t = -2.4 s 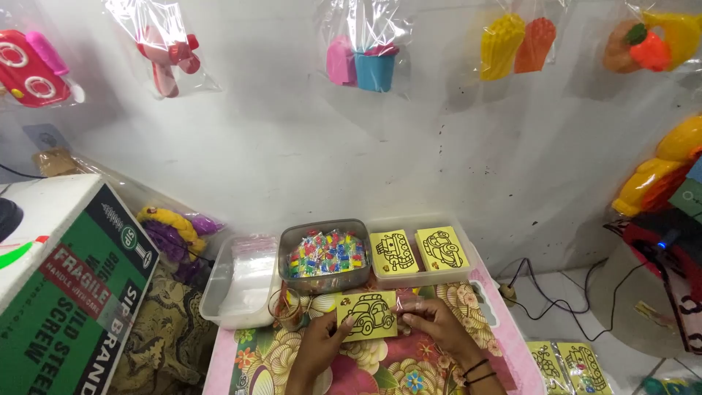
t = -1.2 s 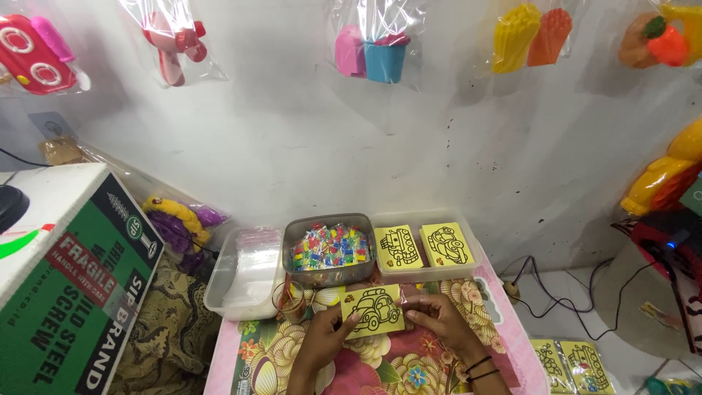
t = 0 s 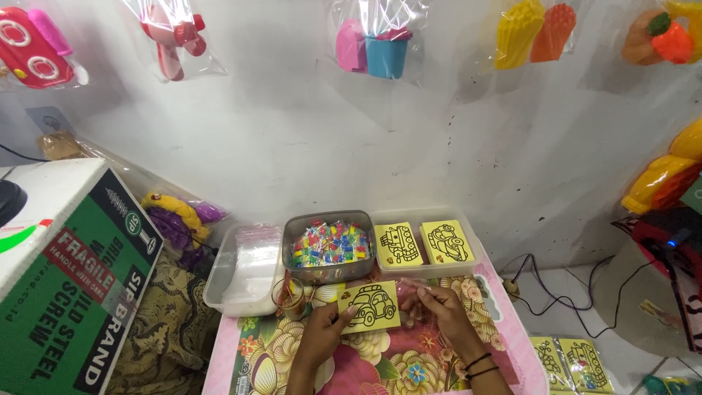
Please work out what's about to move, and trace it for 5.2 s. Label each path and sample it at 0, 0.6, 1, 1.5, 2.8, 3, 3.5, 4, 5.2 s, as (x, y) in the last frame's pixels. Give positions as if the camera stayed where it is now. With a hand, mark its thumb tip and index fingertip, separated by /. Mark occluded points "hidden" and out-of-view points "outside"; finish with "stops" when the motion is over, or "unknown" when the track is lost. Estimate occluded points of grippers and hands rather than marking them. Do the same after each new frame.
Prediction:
left hand: (351, 379)/(355, 383) (349, 312)/(355, 321) (346, 311)/(355, 318) (343, 308)/(354, 308) (342, 307)/(351, 314) (342, 307)/(353, 311) (339, 305)/(351, 307) (340, 306)/(351, 311) (342, 307)/(351, 315)
right hand: (412, 317)/(399, 306) (422, 290)/(410, 299) (424, 288)/(410, 296) (423, 290)/(415, 293) (422, 291)/(423, 293) (423, 290)/(424, 292) (434, 283)/(426, 286) (424, 291)/(424, 279) (420, 295)/(425, 271)

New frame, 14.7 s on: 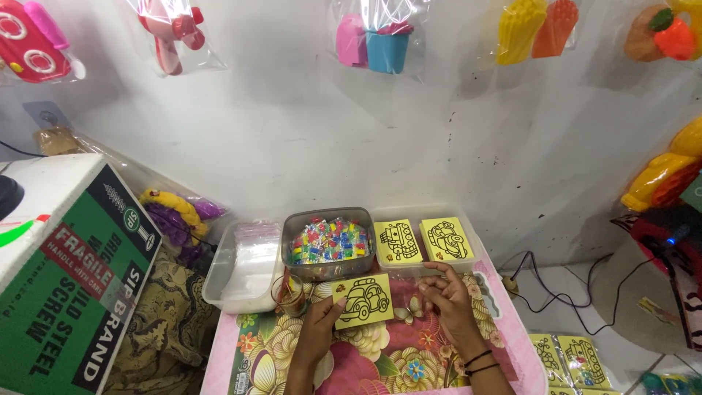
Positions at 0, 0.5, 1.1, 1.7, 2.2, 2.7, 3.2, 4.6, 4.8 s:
left hand: (342, 302)/(352, 307) (343, 303)/(352, 311) (342, 302)/(352, 308) (338, 302)/(349, 308) (335, 304)/(346, 304) (333, 302)/(341, 311) (333, 302)/(337, 316) (335, 302)/(347, 302) (335, 302)/(347, 300)
right hand: (422, 290)/(426, 264) (423, 290)/(425, 265) (435, 283)/(435, 264) (430, 285)/(427, 271) (378, 259)/(373, 247) (307, 254)/(336, 269) (310, 253)/(335, 270) (437, 279)/(435, 273) (438, 286)/(435, 279)

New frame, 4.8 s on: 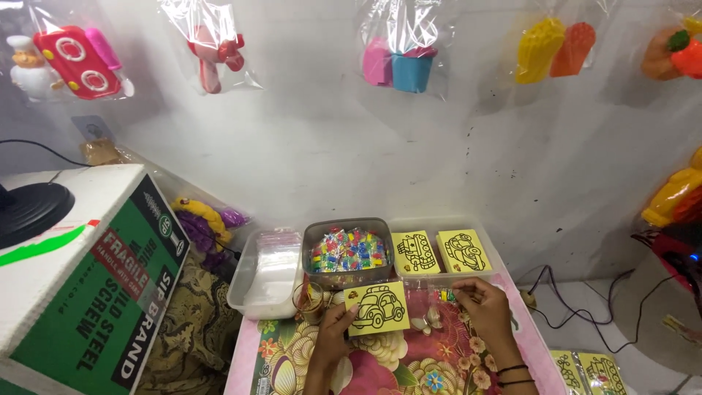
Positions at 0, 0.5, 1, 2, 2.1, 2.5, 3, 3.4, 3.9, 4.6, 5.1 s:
yellow car picture card in a clear plastic sleeve: (377, 308) (377, 311) (376, 309) (379, 316) (380, 318) (386, 326) (385, 328) (384, 328) (388, 329) stops
small multicolored packet: (445, 296) (430, 308) (423, 310) (387, 305) (383, 309) (382, 312) (387, 316) (383, 317) stops
left hand: (354, 310)/(366, 308) (354, 309)/(365, 311) (353, 309)/(364, 310) (355, 314)/(365, 317) (356, 315)/(366, 320) (371, 322)/(369, 332) (372, 322)/(371, 332) (373, 324)/(373, 314) (374, 322)/(373, 325) stops
right hand: (456, 296)/(453, 289) (439, 302)/(436, 292) (437, 309)/(435, 296) (405, 301)/(400, 292) (397, 307)/(397, 300) (397, 306)/(398, 308) (405, 319)/(404, 307) (400, 321)/(400, 324) (398, 318)/(399, 317) stops

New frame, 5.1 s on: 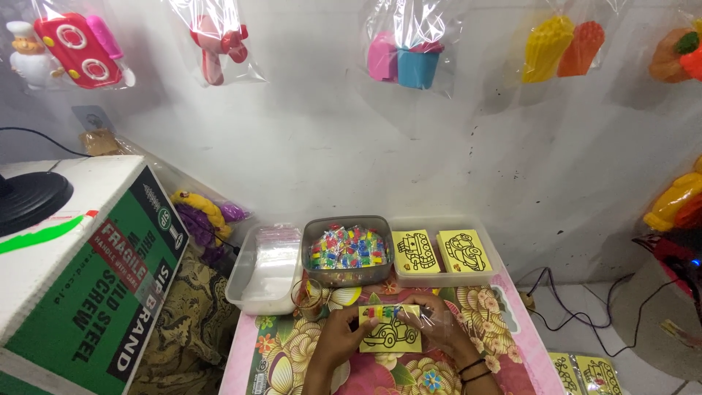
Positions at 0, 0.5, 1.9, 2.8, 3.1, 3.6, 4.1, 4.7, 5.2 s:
yellow car picture card in a clear plastic sleeve: (391, 328) (392, 330) (383, 321) (388, 330) (388, 330) (386, 328) (386, 329) (383, 322) (380, 318)
small multicolored packet: (382, 312) (383, 313) (376, 305) (379, 314) (378, 313) (377, 310) (378, 311) (376, 306) (369, 302)
left hand: (377, 322)/(376, 323) (378, 323)/(375, 325) (367, 312)/(370, 318) (374, 324)/(373, 325) (374, 324)/(370, 327) (370, 315)/(371, 324) (371, 317)/(372, 324) (368, 313)/(371, 318) (363, 307)/(365, 319)
right hand: (399, 317)/(402, 314) (396, 318)/(404, 318) (398, 316)/(399, 314) (396, 316)/(406, 320) (395, 316)/(406, 320) (398, 314)/(406, 319) (393, 317)/(403, 320) (395, 310)/(413, 320) (414, 302)/(410, 302)

